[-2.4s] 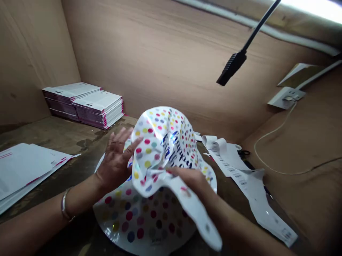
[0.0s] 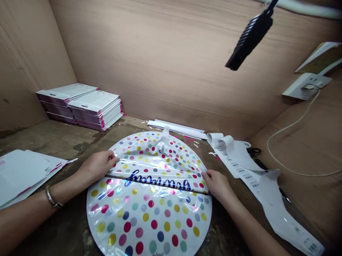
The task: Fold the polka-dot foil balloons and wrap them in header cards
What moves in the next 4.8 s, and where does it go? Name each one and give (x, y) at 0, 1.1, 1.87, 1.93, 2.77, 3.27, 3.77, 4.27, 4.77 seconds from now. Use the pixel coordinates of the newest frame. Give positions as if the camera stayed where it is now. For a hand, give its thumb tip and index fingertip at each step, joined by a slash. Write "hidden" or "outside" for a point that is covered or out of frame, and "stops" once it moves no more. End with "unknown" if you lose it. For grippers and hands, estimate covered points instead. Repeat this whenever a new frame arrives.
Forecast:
polka-dot foil birthday balloon: (159, 165) (153, 167) (155, 171) (155, 170) (169, 177) (155, 210) (154, 210) (156, 172) (154, 176)
left hand: (119, 158)/(114, 163) (155, 194)/(161, 175) (153, 211)/(162, 188) (140, 208)/(149, 185) (157, 191)/(162, 187) (129, 221)/(140, 213) (118, 205)/(133, 198) (125, 179)/(127, 174) (122, 186)/(127, 181)
right hand: (203, 173)/(205, 181) (203, 177)/(203, 181) (191, 205)/(184, 187) (189, 204)/(182, 187) (189, 230)/(177, 217) (195, 223)/(185, 197) (188, 210)/(178, 197) (184, 182)/(186, 188) (181, 180)/(185, 188)

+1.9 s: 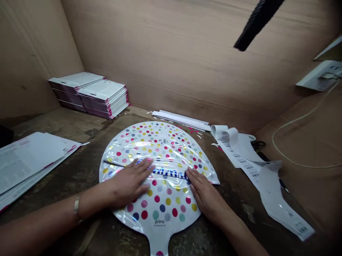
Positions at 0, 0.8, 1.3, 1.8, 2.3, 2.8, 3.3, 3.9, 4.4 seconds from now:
polka-dot foil birthday balloon: (159, 155) (172, 161) (159, 187) (158, 187) (160, 157) (158, 161) (164, 161) (161, 158) (157, 158)
left hand: (146, 186)/(153, 168) (161, 173)/(165, 170) (137, 194)/(145, 189) (126, 181)/(139, 177) (132, 162)/(133, 158) (129, 167)/(133, 164) (164, 172)/(164, 155) (159, 170)/(159, 153) (134, 177)/(142, 170)
right hand: (189, 185)/(183, 171) (188, 204)/(178, 195) (194, 200)/(186, 178) (188, 189)/(180, 179) (186, 167)/(187, 173) (183, 165)/(187, 172) (187, 164)/(187, 158) (167, 169)/(165, 157) (167, 171)/(167, 158)

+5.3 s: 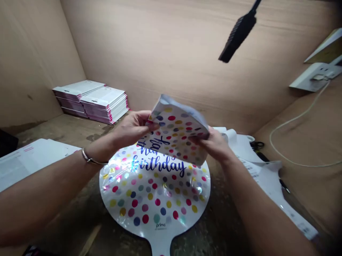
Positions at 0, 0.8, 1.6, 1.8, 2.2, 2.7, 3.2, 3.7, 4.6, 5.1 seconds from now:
polka-dot foil birthday balloon: (177, 130) (161, 180) (162, 179) (165, 179) (170, 180) (174, 180) (164, 192) (167, 186) (167, 174) (169, 175)
left hand: (161, 127)/(162, 124) (135, 180)/(135, 184) (153, 173)/(160, 164) (163, 180)/(165, 163) (161, 180)/(165, 163) (162, 187)/(167, 165) unknown
right hand: (189, 139)/(191, 129) (188, 195)/(186, 201) (186, 185)/(188, 191) (185, 184)/(184, 181) (194, 181)/(194, 174) (170, 167)/(174, 168) (186, 202)/(169, 182) (179, 199)/(169, 196) (173, 195)/(171, 177) (192, 181)/(191, 163)

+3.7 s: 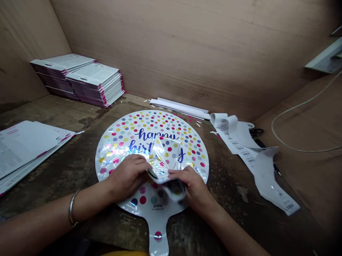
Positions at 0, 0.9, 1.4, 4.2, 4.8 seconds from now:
polka-dot foil birthday balloon: (166, 169) (165, 158) (168, 158) (176, 166) (177, 180)
white printed header card: (22, 145) (22, 145) (22, 145) hidden (150, 175)
left hand: (148, 174)/(152, 175) (155, 168)/(163, 164) (159, 159)/(165, 159) unknown
right hand: (177, 181)/(167, 178) (172, 177)/(169, 160) (192, 164)/(191, 147) (183, 165)/(182, 157) (182, 172)/(181, 170)

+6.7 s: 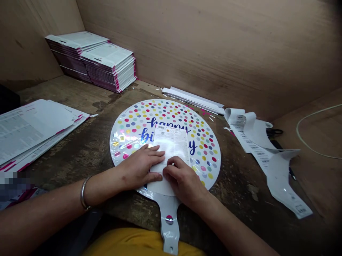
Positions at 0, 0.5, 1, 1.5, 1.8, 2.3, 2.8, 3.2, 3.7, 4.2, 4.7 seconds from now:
white printed header card: (170, 160) (169, 160) (170, 160) (169, 159) (169, 159) (170, 159) (170, 158) (171, 158) (171, 156) (171, 151) (178, 151)
left hand: (162, 178)/(167, 160) (161, 178)/(167, 159) (160, 177)/(167, 159) (159, 176)/(166, 159) (159, 175)/(166, 157) (159, 176)/(168, 161) (159, 175)/(167, 157) (157, 170)/(166, 156) (161, 183)/(167, 182) (160, 168)/(158, 158) (168, 168)/(160, 140)
right hand: (168, 174)/(164, 178) (170, 174)/(164, 176) (169, 171)/(165, 171) (179, 177)/(178, 182) (201, 184)/(197, 187) (162, 167)/(161, 170) (239, 212)/(230, 205) (191, 196)/(179, 176) (187, 190)/(177, 180) (181, 171)/(186, 163) (196, 162)/(191, 166)

